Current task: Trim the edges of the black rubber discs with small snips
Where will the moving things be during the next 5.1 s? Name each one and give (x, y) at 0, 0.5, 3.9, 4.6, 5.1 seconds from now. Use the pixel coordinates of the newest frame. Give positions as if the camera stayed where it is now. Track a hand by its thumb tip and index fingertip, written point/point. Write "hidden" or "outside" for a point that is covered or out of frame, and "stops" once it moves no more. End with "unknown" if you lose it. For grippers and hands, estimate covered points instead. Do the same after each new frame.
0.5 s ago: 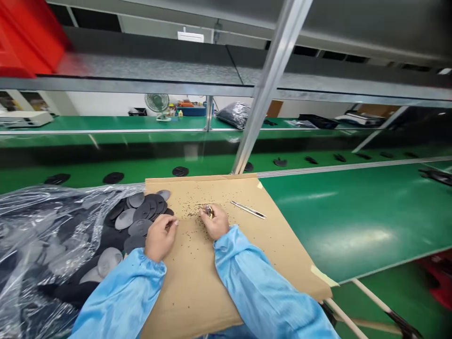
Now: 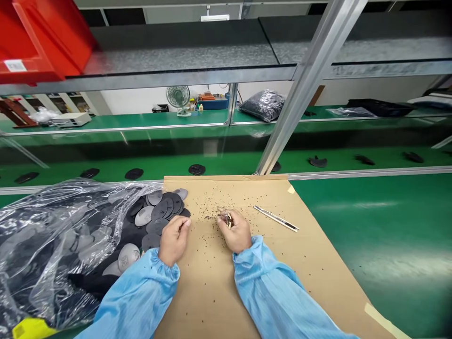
small metal snips: (226, 218) (226, 219) (301, 167) (287, 192) (269, 226)
notched black rubber piece: (275, 167) (275, 167) (315, 152) (288, 177) (246, 216)
left hand: (188, 222)/(191, 225) (183, 221)/(189, 219) (187, 228)/(191, 230) (185, 230)/(192, 228) (206, 237)/(200, 225)
right hand: (220, 218)/(221, 216) (220, 218)/(220, 217) (295, 174)/(297, 172) (259, 152)/(256, 156) (256, 222)/(259, 220)

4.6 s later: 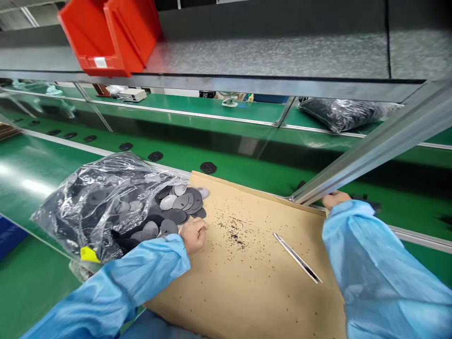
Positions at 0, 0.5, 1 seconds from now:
small metal snips: (335, 241) (293, 273) (247, 278)
notched black rubber piece: (325, 225) (271, 246) (175, 235)
left hand: (202, 230)/(209, 231) (219, 250)/(217, 234) (180, 234)/(182, 224)
right hand: (312, 177)/(304, 179) (278, 262)/(283, 259) (238, 273)/(244, 265)

